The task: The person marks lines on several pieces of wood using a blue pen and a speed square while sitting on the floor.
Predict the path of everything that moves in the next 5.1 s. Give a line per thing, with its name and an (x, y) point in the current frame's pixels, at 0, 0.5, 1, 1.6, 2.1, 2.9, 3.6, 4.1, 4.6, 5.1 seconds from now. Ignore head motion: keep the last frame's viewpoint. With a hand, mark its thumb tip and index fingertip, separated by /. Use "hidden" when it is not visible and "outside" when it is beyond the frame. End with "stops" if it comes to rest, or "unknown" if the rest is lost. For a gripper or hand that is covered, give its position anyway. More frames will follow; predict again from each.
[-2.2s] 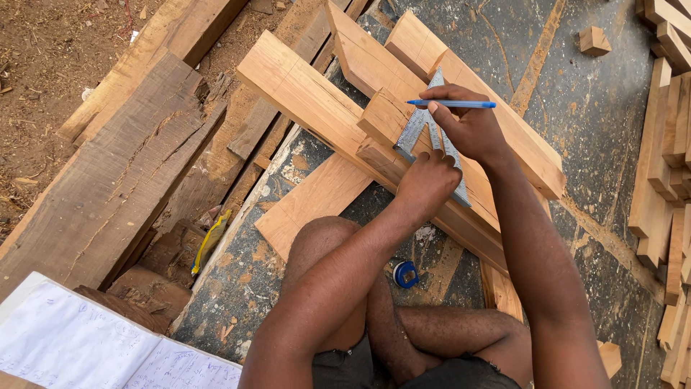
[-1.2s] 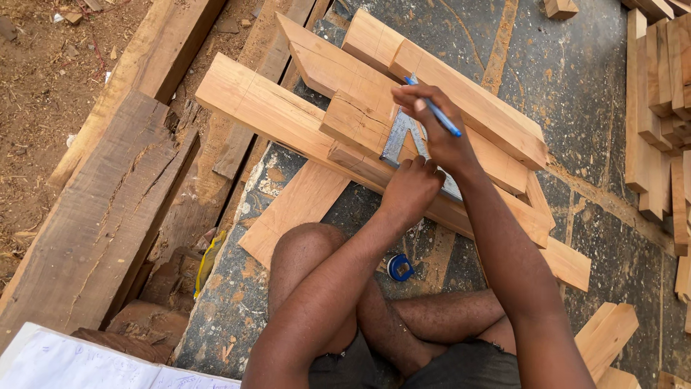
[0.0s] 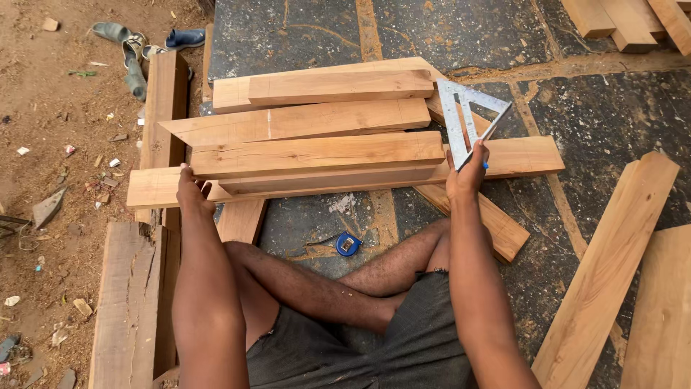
blue pen: (485, 165) (500, 167) (514, 186) (513, 182) (465, 164) (476, 175) (456, 164) (448, 162) (411, 141) (397, 136)
metal speed square: (468, 117) (485, 104) (516, 121) (532, 136) (473, 112) (342, 133) (354, 129) (352, 127) stops
short orange-brown plank: (317, 155) (289, 107) (322, 12) (298, 147) stops
left hand: (179, 164)/(197, 169) (184, 177)/(179, 122) (364, 37)/outside (330, 173)/(327, 125) (334, 169)/(328, 129) (338, 168)/(353, 156) (359, 159)/(363, 150) stops
right hand: (481, 144)/(474, 141) (496, 141)/(481, 126) (519, 162)/(511, 148) (521, 163)/(514, 165) (449, 153)/(458, 156) (466, 160)/(470, 155) (444, 156)/(446, 150) (446, 156)/(440, 141) (401, 135)/(396, 135) (387, 136)/(385, 136)

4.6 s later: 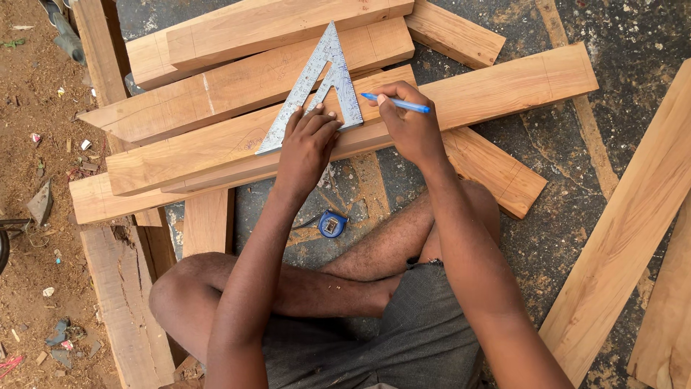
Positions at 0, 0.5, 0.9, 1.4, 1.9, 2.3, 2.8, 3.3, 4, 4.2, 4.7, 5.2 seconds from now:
blue pen: (396, 103) (376, 100) (373, 97) (441, 138) (447, 134) (413, 84) (395, 80) (415, 82) (439, 83) (426, 146) (493, 166) (464, 165)
metal speed square: (320, 95) (315, 96) (317, 96) (330, 90) (340, 82) (339, 84) (338, 85) (329, 88) (327, 91) (371, 77) (485, 67) (425, 72)
short orange-brown plank: (265, 132) (265, 132) (265, 132) (265, 132) (265, 132) (265, 132) (265, 132) (265, 132) (265, 132) (265, 132) (275, 141) (316, 142)
left hand: (334, 136)/(338, 123) (332, 138)/(335, 126) (333, 136)/(337, 124) (345, 129)/(344, 120) (360, 121)/(350, 113) (359, 123)/(349, 116) (358, 125)/(350, 115) (349, 126)/(342, 122) (341, 126)/(339, 116) (369, 135)/(360, 123) (309, 166)/(279, 112) (338, 163)/(311, 113)
right hand: (380, 99)/(376, 97) (361, 104)/(362, 102) (363, 99)/(358, 89) (424, 133)/(417, 126) (429, 126)/(422, 118) (396, 81)/(390, 74) (383, 84)/(380, 80) (393, 81)/(393, 82) (417, 80)/(414, 76) (404, 144)/(408, 113) (452, 157)/(474, 150) (420, 160)/(446, 152)

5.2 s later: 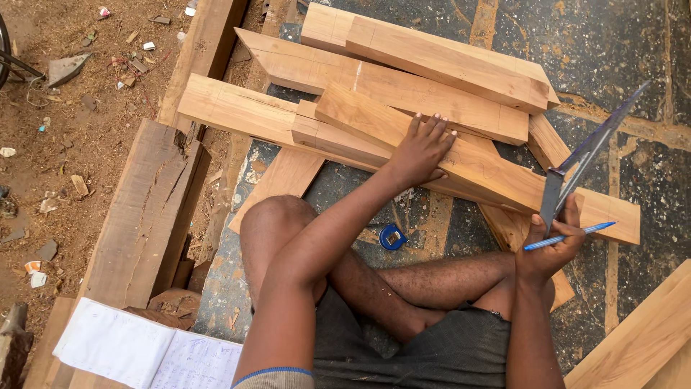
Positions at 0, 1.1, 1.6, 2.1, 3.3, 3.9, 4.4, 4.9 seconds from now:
blue pen: (569, 236) (443, 130) (445, 129) (451, 97) (368, 63) (468, 81) (517, 176) (551, 183)
metal speed square: (583, 157) (377, 91) (375, 90) (377, 88) (376, 100) (374, 100) (373, 105) (325, 322)
left hand: (446, 179)/(455, 130) (410, 138)/(412, 118) (404, 139)/(406, 126) (406, 139)/(408, 126) (407, 140)/(408, 128) (399, 136)/(403, 126) (388, 139)/(399, 132) (359, 346)/(363, 330)
right hand: (534, 214)/(554, 219) (413, 145)/(429, 116) (415, 142)/(432, 119) (438, 92)/(439, 81) (354, 76)/(361, 82) (447, 78)/(446, 77) (481, 185)/(510, 152) (542, 175)/(540, 157)

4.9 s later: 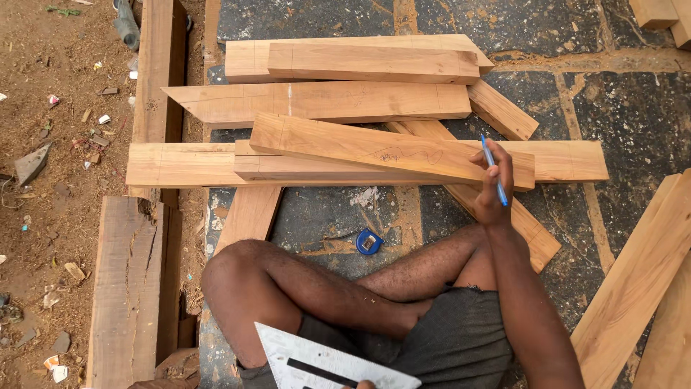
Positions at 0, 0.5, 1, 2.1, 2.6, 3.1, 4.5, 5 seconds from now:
blue pen: (494, 171) (393, 147) (392, 150) (398, 148) (401, 146) (424, 138) (497, 94) (492, 71)
metal speed square: (318, 365) (294, 360) hidden hidden hidden hidden hidden hidden
short orange-brown plank: (392, 151) (392, 151) (392, 151) (392, 151) (392, 151) (392, 151) (385, 108) (380, 111)
left hand: (360, 378)/(360, 361) (354, 209)/(336, 193) (316, 151)/(282, 124) (314, 152)/(277, 125) (315, 152)/(276, 125) (314, 152)/(278, 126) (287, 85)/(262, 83) (301, 59)/(278, 67)
right hand: (483, 167)/(479, 149) (372, 157)/(373, 154) (369, 157)/(370, 154) (373, 158)/(374, 155) (375, 154)/(376, 151) (396, 141)/(396, 138) (487, 92)/(507, 88) (484, 68)/(486, 78)

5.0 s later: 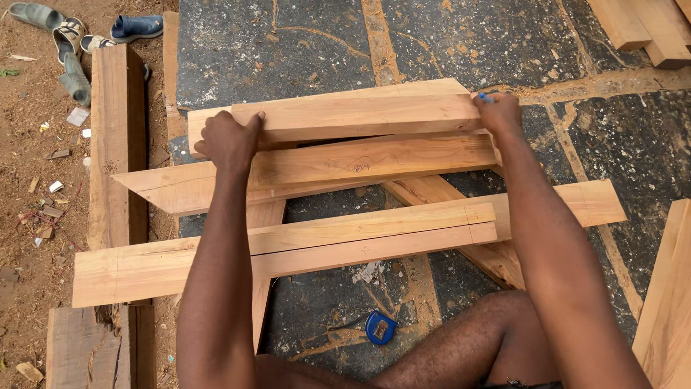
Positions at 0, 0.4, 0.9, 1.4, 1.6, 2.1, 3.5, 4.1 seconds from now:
blue pen: (486, 98) (601, 138) (569, 211) (568, 222) (577, 230) (567, 238) (384, 235) (389, 235)
short pinkish plank with knot: (356, 115) (362, 113) (389, 192) (391, 215) (396, 219) (390, 226) (348, 241) (342, 242)
left hand: (262, 116)/(236, 127) (199, 145)/(135, 110) (230, 214)/(202, 194) (247, 227)/(230, 214) (244, 227)/(216, 223) (229, 230)/(210, 217) (228, 244)/(196, 240) (230, 246)/(199, 244)
right hand: (476, 97)/(479, 106) (582, 106)/(580, 100) (551, 188)/(555, 170) (563, 189)/(551, 202) (580, 194)/(561, 219) (567, 202)/(551, 221) (350, 253)/(351, 247) (354, 247)/(355, 243)

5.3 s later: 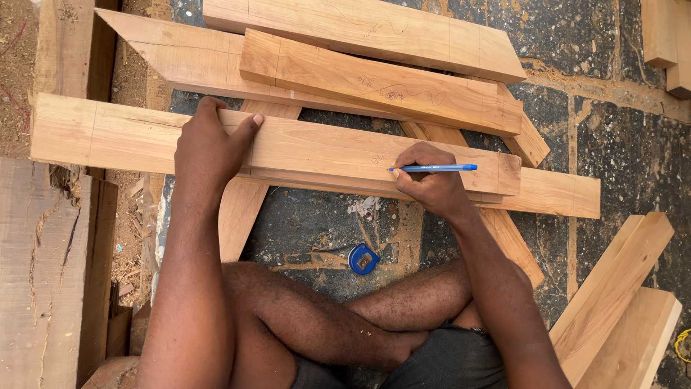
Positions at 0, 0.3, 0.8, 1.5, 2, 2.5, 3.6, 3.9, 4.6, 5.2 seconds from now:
blue pen: (434, 169) (436, 166) (434, 163) (498, 174) (539, 183) (521, 131) (549, 186) (513, 232) (473, 193) (469, 212)
short orange-brown plank: (380, 82) (380, 82) (380, 82) (380, 82) (380, 82) (378, 100) (391, 54) stops
short pinkish plank with knot: (369, 152) (370, 154) (369, 152) (368, 151) (400, 140) (403, 78) (400, 25) stops
pair of short pale planks: (369, 185) (369, 185) (369, 185) (369, 185) (369, 185) (369, 185) (369, 185) (364, 172) (364, 155) (365, 167)
left hand: (263, 120)/(222, 113) (262, 120)/(221, 112) (263, 121)/(222, 113) (261, 118)/(211, 111) (288, 102)/(247, 113) (289, 46)/(251, 43) (241, 73)/(202, 38) (324, 215)/(334, 137) (318, 173)/(338, 140) (339, 196)/(326, 163)
right hand: (397, 176)/(398, 171) (400, 173)/(401, 171) (396, 168)/(397, 165) (485, 142)/(483, 130) (523, 161)/(551, 145) (504, 118)/(533, 108) (538, 164)/(543, 157) (514, 208)/(515, 190) (445, 208)/(473, 171) (458, 203)/(452, 183)

